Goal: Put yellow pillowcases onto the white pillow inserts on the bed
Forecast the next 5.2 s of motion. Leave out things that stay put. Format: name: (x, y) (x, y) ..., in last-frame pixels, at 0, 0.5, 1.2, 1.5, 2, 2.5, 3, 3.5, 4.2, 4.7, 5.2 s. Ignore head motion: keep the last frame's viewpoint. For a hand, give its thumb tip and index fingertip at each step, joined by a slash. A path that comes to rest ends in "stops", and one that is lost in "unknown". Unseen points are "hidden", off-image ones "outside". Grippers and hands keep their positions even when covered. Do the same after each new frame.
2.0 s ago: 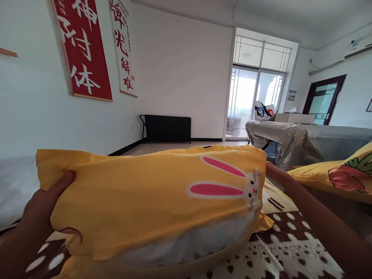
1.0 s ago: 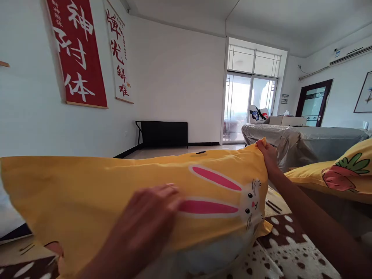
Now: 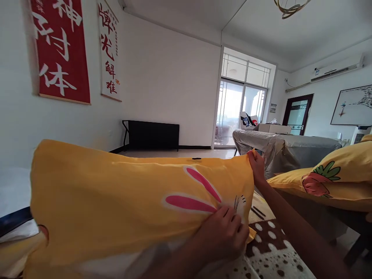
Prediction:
yellow bunny pillowcase: (142, 205) (141, 201) (143, 198) (143, 199) (143, 197) (144, 197) (141, 195) (138, 201) (136, 203) (136, 203) (136, 213)
white pillow insert: (142, 262) (136, 260) (137, 251) (133, 253) (137, 250) (134, 248) (136, 247) (131, 259) (134, 259) (130, 255) outside
left hand: (241, 228)/(236, 231) (245, 195)/(248, 178) (240, 203)/(245, 177) (241, 206)/(246, 182) (244, 203)/(243, 199) (235, 208)/(236, 205) (229, 217)/(227, 214) (234, 212)/(234, 213) (224, 202)/(230, 189) (236, 221)/(234, 220) (237, 237)/(234, 229)
right hand: (248, 151)/(250, 160) (255, 151)/(251, 157) (253, 167)/(248, 158) (245, 173)/(241, 171) (234, 174)/(233, 170) (239, 168)/(237, 169) (240, 167)/(237, 165) (232, 168)/(236, 172) (255, 159)/(251, 163) (230, 174)/(228, 175) (257, 170)/(259, 173)

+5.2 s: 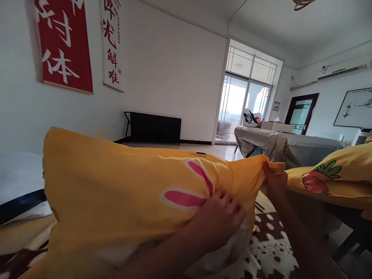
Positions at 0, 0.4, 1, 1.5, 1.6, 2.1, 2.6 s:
white pillow insert: (192, 265) (212, 263) (211, 262) (213, 263) (214, 263) (205, 255) (207, 258)
left hand: (239, 223)/(237, 216) (264, 184)/(262, 182) (259, 189)/(268, 174) (262, 197)/(270, 176) (260, 196)/(266, 179) (253, 188)/(250, 191) (259, 199)/(255, 201)
right hand: (260, 164)/(261, 168) (270, 157)/(270, 164) (271, 160)/(266, 159) (268, 158)/(264, 157) (271, 158)/(266, 156) (263, 174)/(258, 173) (254, 175)/(255, 174)

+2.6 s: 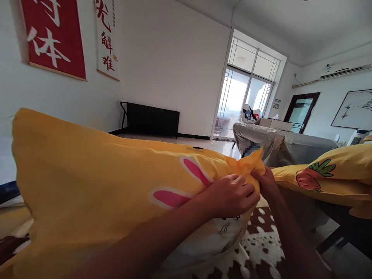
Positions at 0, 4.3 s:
yellow bunny pillowcase: (134, 190) (141, 140)
left hand: (251, 194)/(247, 196) (105, 139)/(78, 72)
right hand: (248, 170)/(249, 169) (158, 109)/(156, 110)

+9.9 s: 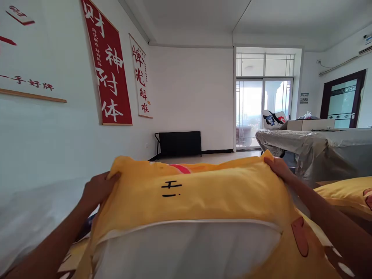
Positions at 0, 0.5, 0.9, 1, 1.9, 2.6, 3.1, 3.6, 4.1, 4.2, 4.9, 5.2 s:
yellow bunny pillowcase: (195, 198) (204, 241) (200, 258) (205, 256) (188, 238) (192, 268) (185, 236) (192, 239) (185, 213) (186, 211) (190, 214) (190, 216)
white pillow insert: (186, 252) (196, 216) (194, 230) (192, 235) (184, 197) (193, 252) (177, 205) (185, 224) (179, 231) (179, 230) (185, 234) (192, 235)
right hand: (263, 159)/(268, 166) (256, 219)/(252, 218) (271, 230)/(269, 230) (264, 224)/(262, 228) (234, 205)/(245, 209) (237, 252)/(244, 259) (240, 202)/(249, 205) (225, 217)/(231, 224) (235, 204)/(230, 202) (240, 203)/(234, 201) (240, 200)/(235, 197) (247, 203)/(240, 200)

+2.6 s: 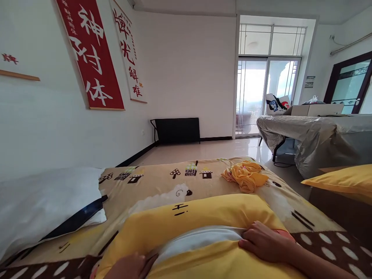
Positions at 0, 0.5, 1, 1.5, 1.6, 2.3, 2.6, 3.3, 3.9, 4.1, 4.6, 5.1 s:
yellow bunny pillowcase: (195, 256) (187, 232) (194, 229) (185, 201) (186, 200) (191, 203) (191, 204) (190, 205) (188, 206) (187, 207) stops
white pillow insert: (195, 240) (176, 197) (186, 214) (179, 221) (179, 219) (186, 223) (193, 224) (186, 228) (182, 231) stops
right hand: (241, 239)/(248, 244) (250, 194)/(258, 195) (228, 206)/(235, 212) (238, 191)/(232, 189) (243, 190)/(236, 188) (243, 188)/(238, 184) (251, 191)/(243, 187) (241, 187)/(237, 184) (250, 188)/(242, 184) (248, 188)/(241, 183) (243, 188)/(240, 184) (248, 188)/(240, 184)

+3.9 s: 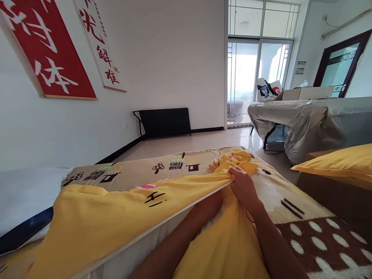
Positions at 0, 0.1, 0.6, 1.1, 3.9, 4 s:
white pillow insert: (148, 244) (147, 247) (142, 250) (147, 246) hidden (135, 262)
left hand: (224, 189)/(229, 181) (227, 195)/(231, 184) (234, 201)/(239, 190) (223, 191)/(228, 180) unknown
right hand: (235, 182)/(227, 178) (233, 182)/(225, 177) (227, 183)/(224, 178) (234, 182)/(225, 178) (233, 186)/(223, 174) (234, 185)/(224, 177)

